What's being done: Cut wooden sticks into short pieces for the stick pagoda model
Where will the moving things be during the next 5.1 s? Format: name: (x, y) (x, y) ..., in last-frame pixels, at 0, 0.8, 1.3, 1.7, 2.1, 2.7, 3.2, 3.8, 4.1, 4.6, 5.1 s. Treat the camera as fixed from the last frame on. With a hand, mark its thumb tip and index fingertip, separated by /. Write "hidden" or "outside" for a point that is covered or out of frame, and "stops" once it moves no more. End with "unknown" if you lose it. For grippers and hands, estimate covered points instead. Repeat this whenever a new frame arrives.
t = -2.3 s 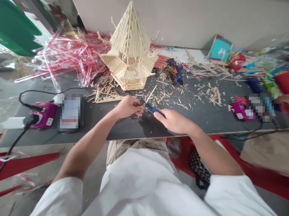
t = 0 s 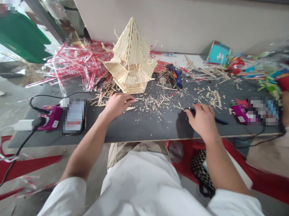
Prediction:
blue-handled cutters: (199, 114) (201, 115) (201, 115) (201, 115) (201, 115) (201, 115) (201, 115) (201, 115) (201, 115) (201, 115) (204, 117)
thin wooden stick: hidden hidden (151, 98) (148, 101) (146, 106) (146, 108) (150, 111) (147, 107) (152, 103) stops
left hand: (135, 101)/(135, 101) (139, 101)/(139, 101) (148, 107)/(146, 109) (149, 109)/(146, 111) (148, 114)/(146, 113) (147, 116)/(145, 105) (148, 116)/(144, 106) (148, 114)/(145, 102) (150, 105)/(147, 113) (153, 111)/(149, 116) (151, 110)/(148, 115)
right hand: (188, 110)/(192, 105) (171, 88)/(169, 85) (150, 98)/(152, 97) (146, 102)/(148, 101) (147, 111)/(149, 110) (147, 113)/(149, 111) (146, 114)/(148, 115) (146, 111)/(147, 113) (148, 108)/(150, 108) (155, 108)/(155, 107) (198, 122)/(212, 112)

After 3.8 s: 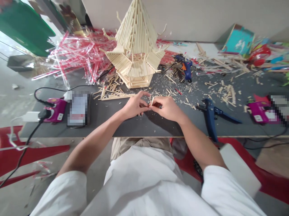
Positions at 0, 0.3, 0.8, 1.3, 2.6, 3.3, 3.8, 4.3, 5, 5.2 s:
blue-handled cutters: (212, 112) (212, 112) (212, 112) (214, 115) (158, 109) (157, 108) (157, 108) (159, 113) (192, 104) (191, 103)
thin wooden stick: (152, 102) (157, 98) (157, 97) (157, 95) (154, 95) (155, 96) (154, 97) (158, 101) (155, 91) (155, 91)
left hand: (152, 110)/(150, 97) (155, 100)/(151, 108) (157, 106)/(153, 112) (155, 105)/(152, 111) (151, 106)/(148, 111) (151, 106)/(147, 111) (151, 108)/(148, 113) (155, 111)/(151, 116) (145, 95)/(145, 101) (146, 97)/(147, 103)
right hand: (150, 107)/(151, 109) (152, 103)/(155, 103) (160, 104)/(160, 102) (206, 120)/(224, 110) (160, 109)/(166, 118) (157, 109)/(166, 121) (158, 112)/(165, 120) (163, 117)/(168, 123) (192, 109)/(206, 105) (183, 106)/(185, 101)

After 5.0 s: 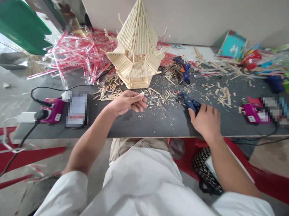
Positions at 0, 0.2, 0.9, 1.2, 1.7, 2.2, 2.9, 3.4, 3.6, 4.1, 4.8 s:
left hand: (146, 96)/(145, 102) (147, 97)/(147, 103) (147, 97)/(148, 101) (147, 98)/(149, 102) (149, 100)/(149, 104) (148, 100)/(149, 104) (141, 95)/(140, 97) (131, 95)/(132, 96) (132, 94)/(132, 95) (132, 92)/(133, 91) (135, 92)/(136, 92)
right hand: (191, 109)/(203, 106) (182, 107)/(184, 102) (146, 101)/(146, 105) (147, 103)/(147, 105) (149, 104)/(149, 106) (150, 104)/(148, 107) (159, 95)/(156, 97) (172, 87)/(171, 82) (170, 89)/(171, 83) (170, 86)/(171, 82) (169, 87)/(166, 81)

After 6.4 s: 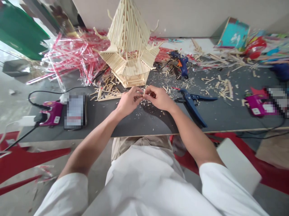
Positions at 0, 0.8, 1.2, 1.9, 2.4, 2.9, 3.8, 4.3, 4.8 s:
blue-handled cutters: (191, 101) (191, 101) (191, 101) (191, 101) (191, 101) (191, 101) (193, 105) (171, 104) (152, 101)
left hand: (143, 99)/(142, 93) (146, 98)/(143, 95) (142, 101)/(142, 90) (144, 101)/(143, 90) (142, 101)/(142, 90) (149, 97)/(148, 104) (148, 100)/(146, 108) (149, 102)/(146, 109) (147, 100)/(143, 108)
right hand: (143, 96)/(145, 96) (148, 90)/(150, 91) (144, 97)/(146, 97) (145, 99)/(144, 99) (144, 99)/(145, 101) (144, 95)/(147, 98) (186, 112)/(199, 94) (172, 106)/(178, 116) (152, 102)/(161, 112)

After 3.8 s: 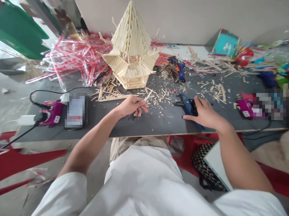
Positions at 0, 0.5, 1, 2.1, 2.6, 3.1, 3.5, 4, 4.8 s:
blue-handled cutters: (190, 106) (170, 105) (152, 102) (151, 103) (175, 99) (186, 101) stops
left hand: (148, 102)/(146, 109) (149, 103)/(146, 109) (147, 101)/(143, 109) (148, 100)/(143, 108) (127, 95)/(127, 98) (126, 91)/(129, 92) (134, 92)/(134, 97) (136, 92)/(137, 96) (142, 98)/(142, 97)
right hand: (183, 113)/(194, 96) (170, 107)/(176, 117) (152, 103)/(160, 113) (152, 105)/(158, 113) (174, 105)/(181, 107) (183, 104)/(196, 103) (162, 89)/(161, 88) (156, 88)/(156, 90) (147, 90)/(150, 90)

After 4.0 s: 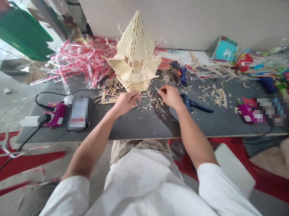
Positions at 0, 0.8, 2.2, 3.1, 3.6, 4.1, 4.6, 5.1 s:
blue-handled cutters: (190, 105) (190, 105) (190, 105) (190, 105) (189, 108) (191, 103) (163, 111) (158, 111)
thin wooden stick: (158, 90) (153, 92) (145, 100) (150, 99) (149, 98) (150, 100) (150, 103) (150, 103)
left hand: (139, 96)/(141, 100) (145, 102)/(145, 101) (144, 103)/(143, 103) (151, 105)/(148, 110) (148, 104)/(148, 110) (150, 105)/(149, 111) (152, 108)/(148, 113) (150, 109)/(148, 114)
right hand: (158, 91)/(159, 93) (151, 93)/(153, 93) (143, 102)/(144, 103) (147, 101)/(149, 104) (183, 118)/(196, 104) (194, 109)/(195, 111) (163, 116)/(168, 121) (157, 115)/(164, 121)

